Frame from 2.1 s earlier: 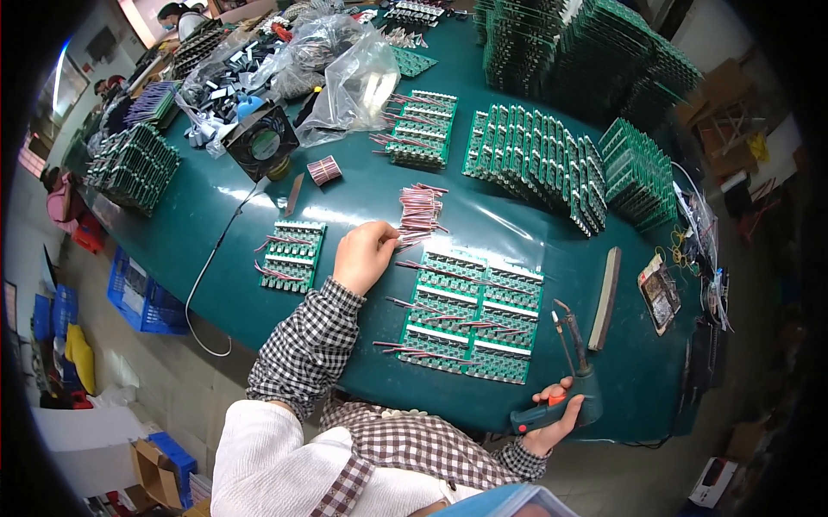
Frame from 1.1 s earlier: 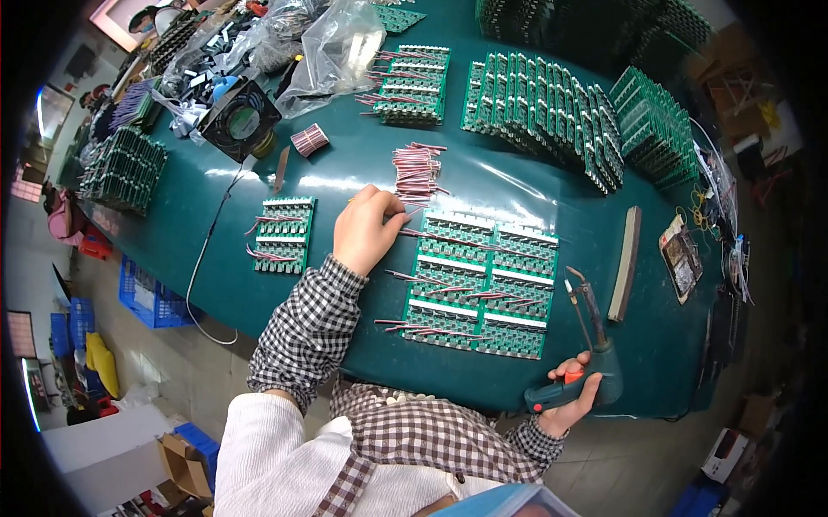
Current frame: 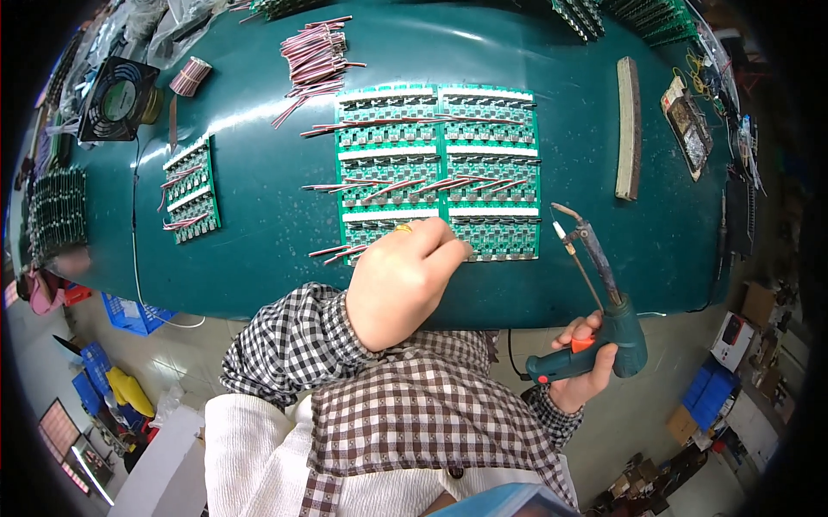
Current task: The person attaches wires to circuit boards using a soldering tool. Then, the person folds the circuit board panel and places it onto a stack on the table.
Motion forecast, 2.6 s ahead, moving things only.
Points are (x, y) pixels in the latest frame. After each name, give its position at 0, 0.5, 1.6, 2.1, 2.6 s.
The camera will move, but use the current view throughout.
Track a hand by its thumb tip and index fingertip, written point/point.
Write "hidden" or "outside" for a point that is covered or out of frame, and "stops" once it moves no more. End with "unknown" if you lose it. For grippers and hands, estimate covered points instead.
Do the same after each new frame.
teal soldering gun: (618, 322) (618, 347) (566, 355) stops
left hand: (447, 261)/(461, 248) (465, 245)/(466, 242) stops
right hand: (616, 346)/(592, 315) (605, 382)/(590, 344) (527, 382)/(548, 359) (523, 381)/(543, 360) (528, 384)/(552, 358)

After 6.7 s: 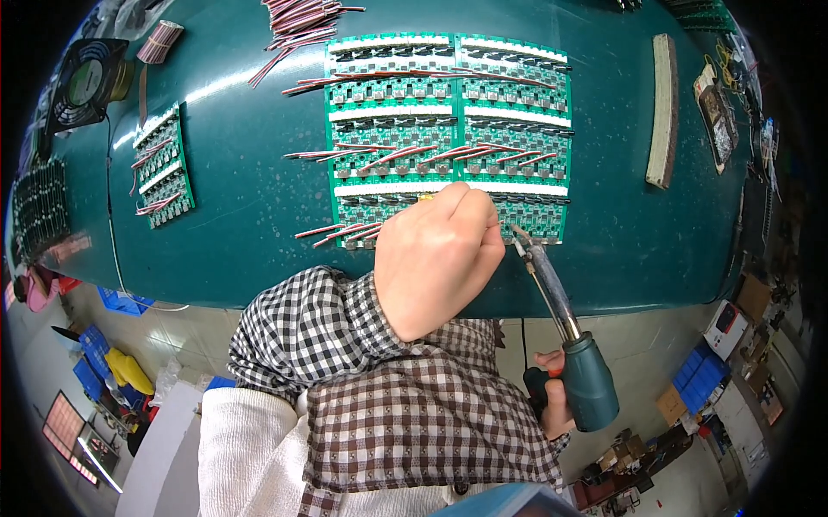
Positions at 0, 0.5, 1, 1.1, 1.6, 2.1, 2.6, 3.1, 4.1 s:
teal soldering gun: (581, 353) (579, 351) (579, 350) (579, 351) (589, 348) (629, 312) (632, 313) (633, 320) (628, 329)
red, white and black wire: hidden hidden hidden hidden hidden (271, 65) (280, 91) (288, 92) (497, 233)
left hand: (482, 227)/(483, 227) (483, 226)/(483, 227) (482, 226)/(482, 227) (482, 227)/(483, 227) (484, 223)/(483, 222) (265, 96)/(253, 88) (266, 103)/(252, 103) (284, 107)/(271, 109) (476, 262)/(496, 242)
right hand: (543, 381)/(556, 354) (540, 379)/(554, 353) (539, 378)/(551, 354) (539, 379)/(552, 353) (556, 379)/(568, 341) (613, 347)/(603, 303) (615, 346)/(606, 303) (614, 349)/(606, 310) (609, 357)/(602, 320)

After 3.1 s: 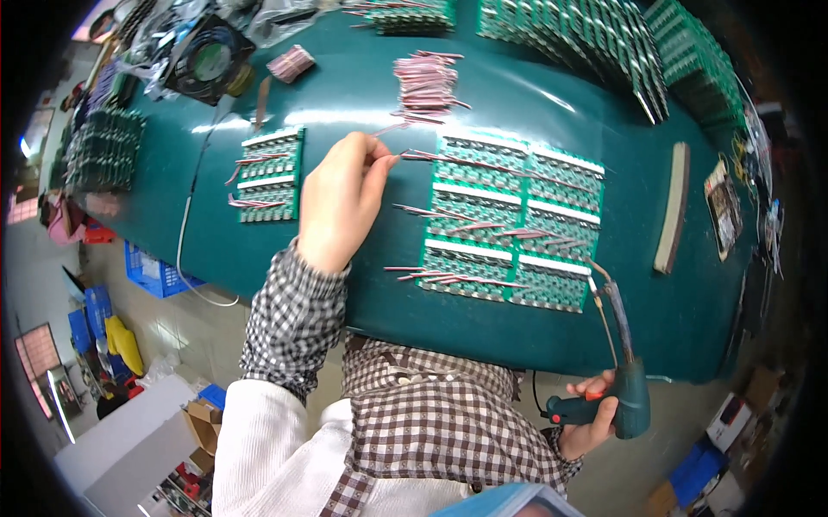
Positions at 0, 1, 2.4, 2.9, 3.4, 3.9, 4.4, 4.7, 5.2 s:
teal soldering gun: (630, 376) (626, 385) (590, 398) (590, 397) (592, 399) (597, 399) (742, 318) (751, 348) (629, 391)
red, white and black wire: (397, 155) (530, 296) hidden hidden hidden hidden hidden hidden hidden
left hand: (392, 166)/(381, 164) (511, 317)/(529, 302) (531, 290)/(533, 288) (531, 290)/(533, 288) unknown
right hand: (613, 398)/(608, 369) (608, 407)/(605, 379) (555, 419)/(570, 401) (553, 417)/(570, 399) (554, 420)/(572, 403) (565, 420)/(579, 403) (731, 338)/(733, 326) (734, 324)/(734, 318) (611, 417)/(611, 388)

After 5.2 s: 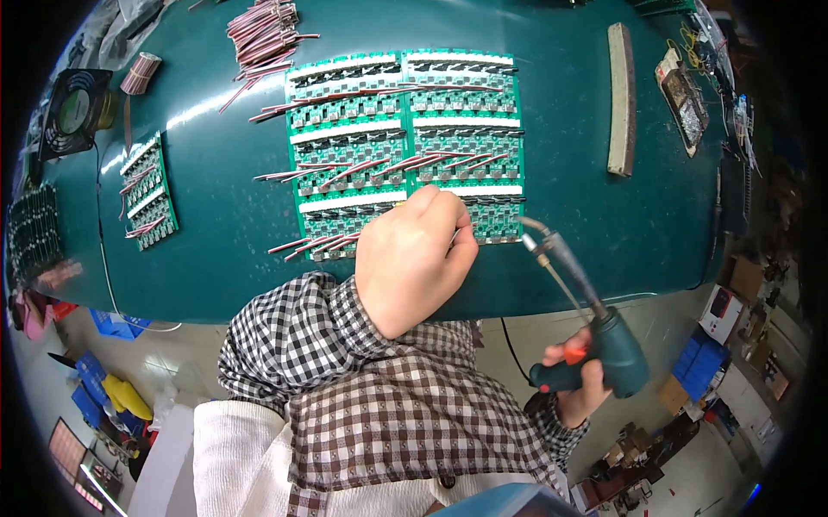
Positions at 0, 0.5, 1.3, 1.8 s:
teal soldering gun: (609, 328) (575, 340) stops
right hand: (592, 364)/(588, 324) (538, 371)/(554, 342) stops

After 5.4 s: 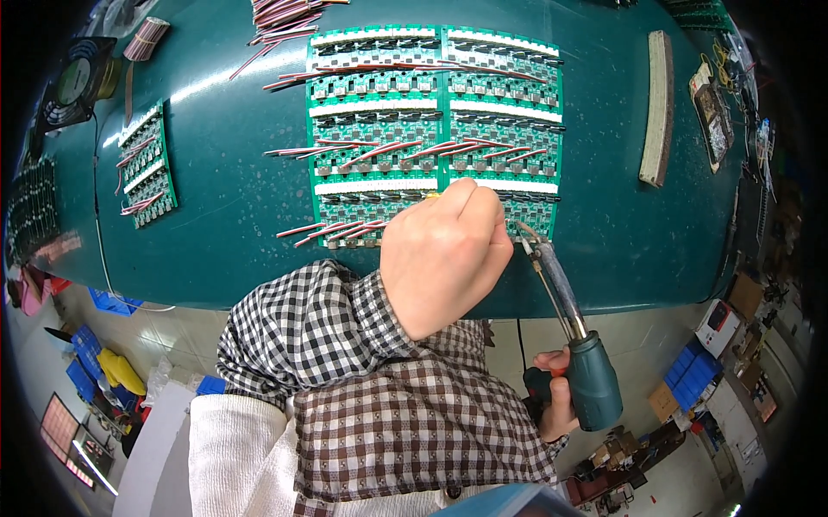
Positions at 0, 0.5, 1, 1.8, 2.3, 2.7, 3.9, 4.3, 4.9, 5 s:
teal soldering gun: (587, 352) (727, 354) (764, 311) (652, 318) (608, 338) (591, 344) stops
left hand: (488, 225)/(489, 225) (484, 224)/(479, 221) (477, 229)/(472, 223) (488, 221)/(486, 218) stops
right hand: (547, 380)/(569, 348) (703, 374)/(712, 336) (743, 266)/(741, 257) (649, 341)/(631, 310) (589, 371)/(583, 335) (564, 375)/(562, 342) (561, 376)/(563, 344) (559, 375)/(562, 344) (546, 377)/(578, 337) (546, 377)/(577, 336)

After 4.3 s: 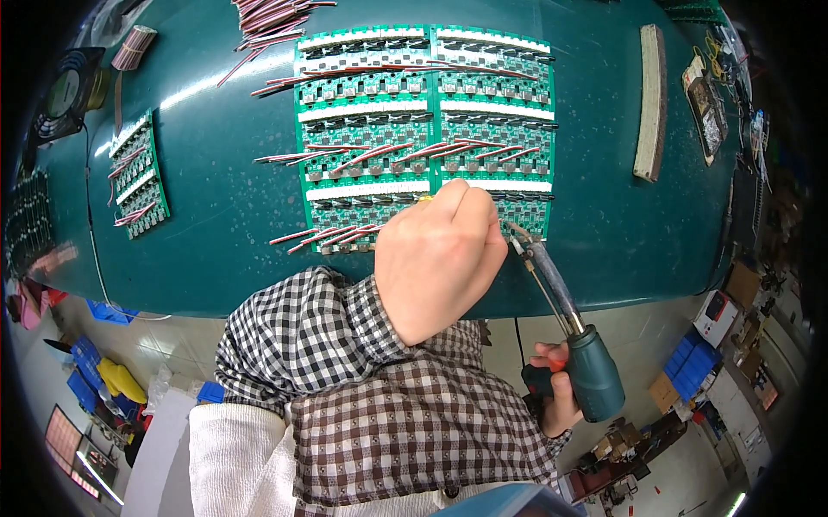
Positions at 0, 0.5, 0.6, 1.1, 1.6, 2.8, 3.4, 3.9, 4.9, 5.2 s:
teal soldering gun: (586, 345) (586, 345) (585, 345) (586, 349) (586, 348) (598, 341) (645, 274) (651, 242) (635, 138) (638, 145)
right hand: (558, 373)/(560, 342) (545, 375)/(575, 333) (545, 375)/(575, 333) (547, 378)/(570, 340) (545, 376)/(570, 342) (570, 371)/(565, 345) (634, 278)/(609, 257) (646, 249)/(627, 234) (636, 237)/(619, 222) (641, 241)/(622, 228)

